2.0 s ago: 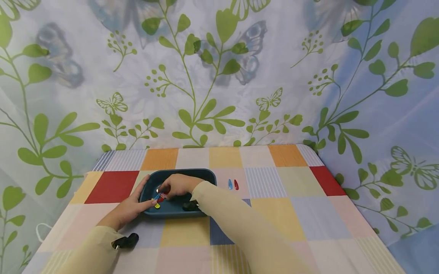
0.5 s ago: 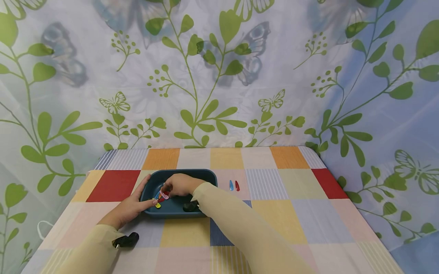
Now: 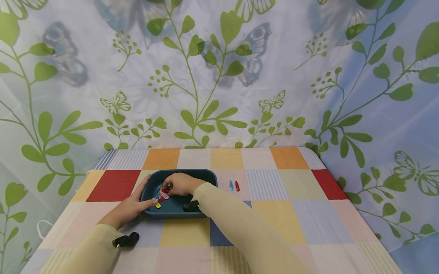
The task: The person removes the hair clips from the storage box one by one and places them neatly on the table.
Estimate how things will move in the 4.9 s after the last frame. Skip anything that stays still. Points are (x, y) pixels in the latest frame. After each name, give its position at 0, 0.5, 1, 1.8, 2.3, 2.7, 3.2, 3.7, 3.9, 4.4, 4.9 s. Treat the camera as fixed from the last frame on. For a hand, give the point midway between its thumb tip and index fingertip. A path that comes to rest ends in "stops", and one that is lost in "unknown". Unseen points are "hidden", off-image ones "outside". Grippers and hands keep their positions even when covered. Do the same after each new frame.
red hair clip: (167, 189) (166, 185) hidden hidden hidden (204, 162) (223, 160) (237, 166) (241, 170) (244, 179) (244, 184)
right hand: (168, 194) (167, 191) (171, 185) (183, 174) (193, 168) (206, 162) (223, 161) (238, 165) (242, 169) (247, 178) (246, 184)

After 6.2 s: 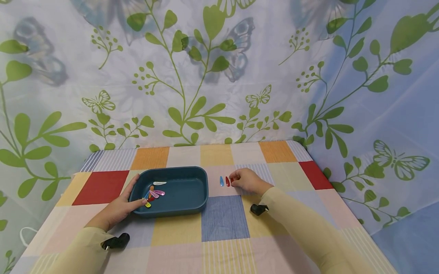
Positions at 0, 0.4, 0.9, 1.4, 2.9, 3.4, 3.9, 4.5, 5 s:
right hand: (234, 182) (234, 182) (234, 182) (234, 182) (189, 163) (174, 167) (163, 175) (157, 184) (155, 194)

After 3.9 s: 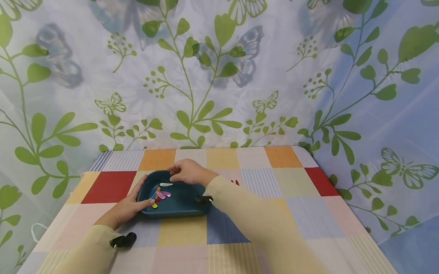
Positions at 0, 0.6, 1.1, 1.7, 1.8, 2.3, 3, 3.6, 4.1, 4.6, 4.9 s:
right hand: (171, 176) (164, 185) (162, 195) (162, 198) (161, 198) (162, 198) (163, 196) (163, 195) (164, 194) (164, 191) (166, 188)

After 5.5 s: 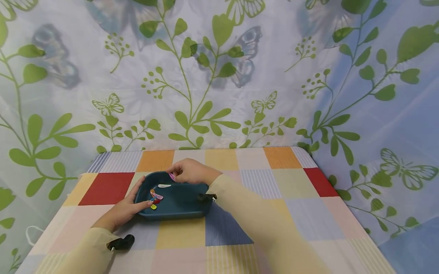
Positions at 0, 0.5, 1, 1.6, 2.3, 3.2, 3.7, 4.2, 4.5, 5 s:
pink hair clip: (172, 176) (196, 163) (222, 158) (241, 168) (243, 180) (242, 184) stops
right hand: (172, 177) (197, 164) (221, 158) (242, 169) (245, 182) (243, 186) stops

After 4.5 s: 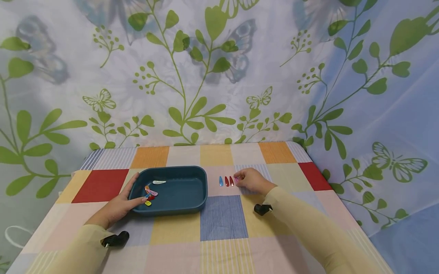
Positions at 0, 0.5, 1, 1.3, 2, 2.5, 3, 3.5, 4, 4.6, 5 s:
right hand: (238, 182) (239, 184) (238, 182) (238, 180) (223, 166) (185, 164) (159, 173) (152, 184) (152, 191) stops

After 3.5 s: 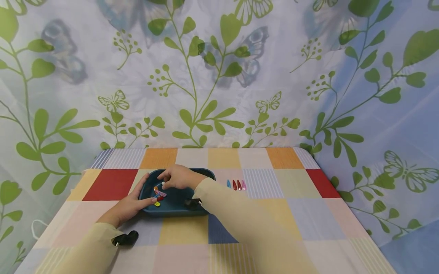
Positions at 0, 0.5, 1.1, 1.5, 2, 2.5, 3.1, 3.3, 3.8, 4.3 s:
pale pink hair clip: (162, 194) (162, 194) (161, 194) (161, 194) (161, 193) hidden hidden hidden (163, 187) (169, 178)
right hand: (162, 184) (161, 192) (162, 196) (162, 196) (163, 194) (162, 191) (163, 190) (164, 190) (163, 188) (169, 179)

